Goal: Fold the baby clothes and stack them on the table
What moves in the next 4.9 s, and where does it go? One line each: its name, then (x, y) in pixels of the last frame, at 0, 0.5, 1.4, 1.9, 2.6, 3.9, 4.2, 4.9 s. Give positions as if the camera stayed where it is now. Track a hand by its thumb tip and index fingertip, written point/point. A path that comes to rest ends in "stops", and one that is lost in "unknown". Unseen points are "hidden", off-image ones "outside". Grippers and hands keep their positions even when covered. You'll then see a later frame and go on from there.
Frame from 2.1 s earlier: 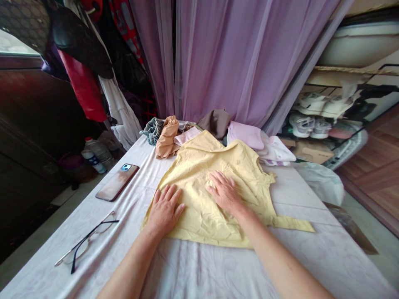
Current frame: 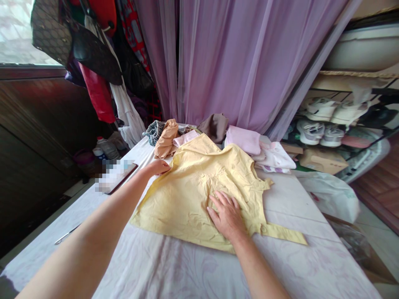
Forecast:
left hand: (171, 170)/(168, 171) (167, 168)/(168, 169) (169, 165)/(164, 166) (169, 164)/(166, 168) (162, 179)/(158, 181) (171, 182)/(177, 180) (176, 185)/(176, 175) (177, 185)/(170, 174)
right hand: (210, 207)/(209, 197) (254, 198)/(256, 194) (261, 201)/(266, 202) (264, 201)/(266, 204) (260, 201)/(268, 199) (262, 200)/(263, 195) (251, 195)/(248, 191) unknown

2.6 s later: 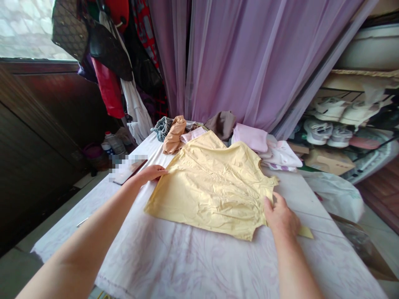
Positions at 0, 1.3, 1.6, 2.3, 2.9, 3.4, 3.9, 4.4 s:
yellow sleeveless baby garment: (212, 188) (214, 187) (213, 189) (209, 188) (209, 188) (209, 188) (209, 195) (208, 197)
left hand: (171, 172)/(167, 175) (180, 175)/(185, 174) (184, 179)/(183, 170) (185, 178)/(178, 168) stops
right hand: (265, 196)/(273, 194) (268, 195)/(269, 190) (257, 189)/(254, 186) unknown

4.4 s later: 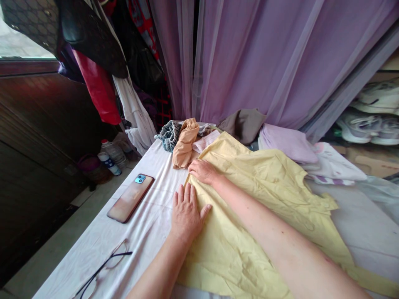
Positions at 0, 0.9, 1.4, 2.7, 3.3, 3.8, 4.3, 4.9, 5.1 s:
yellow sleeveless baby garment: (243, 231) (244, 230) (242, 230) (245, 208) (246, 203) (252, 208) (247, 208) (245, 210) (251, 209)
left hand: (208, 204)/(194, 186) (209, 205)/(195, 188) (210, 206)/(196, 187) (208, 205)/(200, 187) (208, 203)/(198, 185) (203, 198)/(198, 187) (192, 175)/(187, 177) (193, 179)/(187, 172) (209, 213)/(206, 197)
right hand: (190, 171)/(189, 173) (198, 177)/(194, 168) (200, 169)/(199, 162) (311, 198)/(313, 190) (313, 194)/(312, 191) (309, 245)/(295, 239) (315, 259)/(303, 257) (314, 272)/(304, 262) (312, 297)/(305, 273)

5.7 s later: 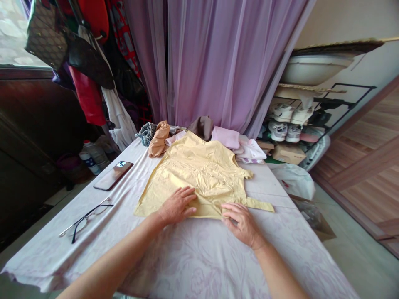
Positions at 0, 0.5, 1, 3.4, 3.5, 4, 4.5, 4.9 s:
yellow sleeveless baby garment: (196, 174) (193, 174) (192, 175) (200, 164) stops
left hand: (195, 209)/(197, 196) (212, 219)/(214, 217) (212, 224)/(216, 224) (163, 164)/(160, 159) (162, 165)/(159, 157) (161, 166)/(160, 159) (160, 167)/(158, 160) (161, 168)/(158, 162)
right hand: (224, 215)/(222, 217) (216, 179)/(211, 177) (213, 179)/(211, 172) (224, 177)/(226, 180) (224, 177)/(226, 180) (224, 182)/(226, 181) (227, 183)/(225, 180) (237, 185)/(233, 181)

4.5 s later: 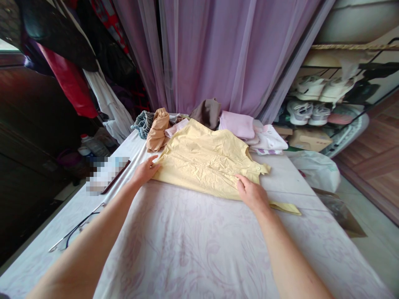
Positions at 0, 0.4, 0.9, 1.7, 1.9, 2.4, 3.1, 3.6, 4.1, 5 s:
left hand: (161, 165)/(158, 156) (161, 166)/(158, 158) (161, 168)/(158, 160) (160, 169)/(158, 160) (160, 168)/(158, 160) (161, 167)/(157, 158) (181, 179)/(178, 168) (173, 172)/(165, 161) (188, 174)/(184, 164) (173, 169)/(167, 160)
right hand: (239, 182)/(236, 177) (252, 185)/(245, 179) (241, 197)/(240, 196) (218, 209)/(213, 196) (216, 213)/(214, 197) (216, 213)/(213, 197) (218, 213)/(213, 197) (219, 213)/(215, 197) (204, 193)/(201, 181) (220, 197)/(218, 183)

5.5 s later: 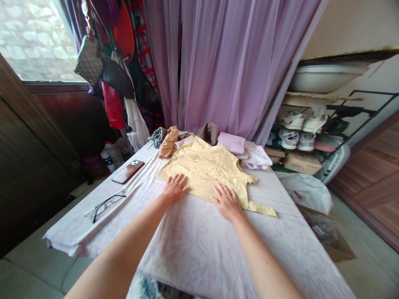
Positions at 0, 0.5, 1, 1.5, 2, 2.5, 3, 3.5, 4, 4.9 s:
left hand: (189, 186)/(187, 177) (189, 186)/(188, 177) (209, 190)/(209, 180) (210, 193)/(210, 182) (210, 193)/(208, 180) (209, 191)/(206, 179) (203, 172)/(203, 166) (196, 168)/(196, 162) (197, 170)/(196, 162) unknown
right hand: (212, 196)/(213, 186) (212, 196)/(213, 186) (228, 163)/(239, 158) (223, 165)/(227, 167) (220, 168)/(221, 161) (210, 173)/(210, 169) (214, 182)/(214, 177) (204, 174)/(204, 169) (216, 176)/(220, 171) (240, 174)/(242, 175)

